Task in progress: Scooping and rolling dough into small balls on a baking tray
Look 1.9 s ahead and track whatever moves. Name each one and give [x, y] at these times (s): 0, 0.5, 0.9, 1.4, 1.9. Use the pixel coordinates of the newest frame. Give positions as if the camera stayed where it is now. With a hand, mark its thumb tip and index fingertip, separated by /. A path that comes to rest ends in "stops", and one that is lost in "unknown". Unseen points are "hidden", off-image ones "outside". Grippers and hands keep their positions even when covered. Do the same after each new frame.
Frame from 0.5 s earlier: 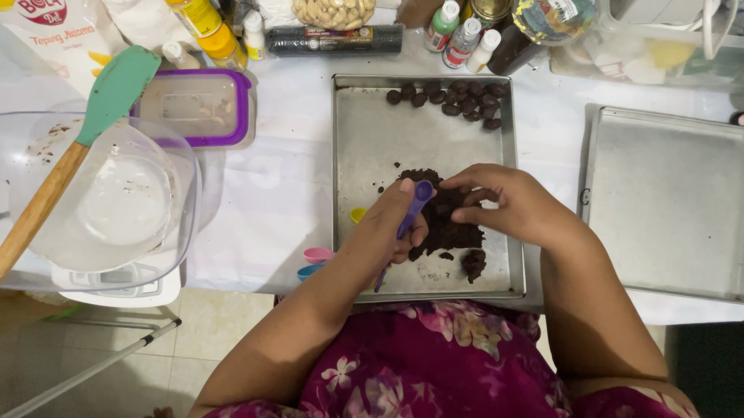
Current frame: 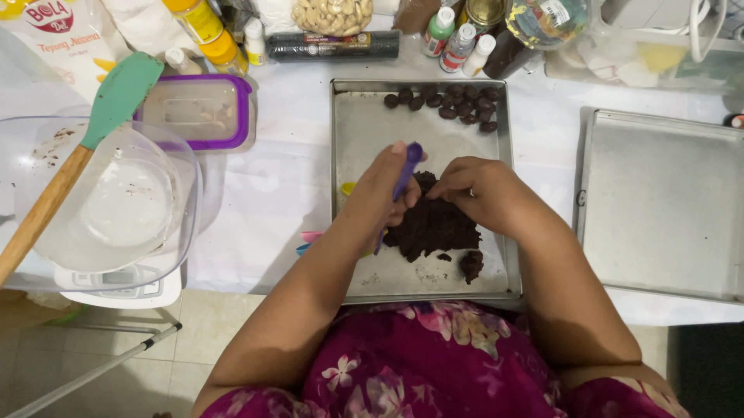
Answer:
set of colorful measuring spoons with purple scoop: [395, 192] [381, 153] [384, 140] [398, 139] [392, 153]
small chocolate dough ball: hidden [458, 148] [449, 115] [440, 101] [429, 117]
left hand: [399, 142]/[423, 159] [376, 100]/[412, 116] [396, 96]/[412, 105] [414, 106]/[427, 109] [422, 108]/[436, 120]
right hand: [444, 192]/[433, 193] [433, 142]/[423, 134] [448, 116]/[438, 106] [438, 114]/[445, 74] [425, 108]/[425, 106]

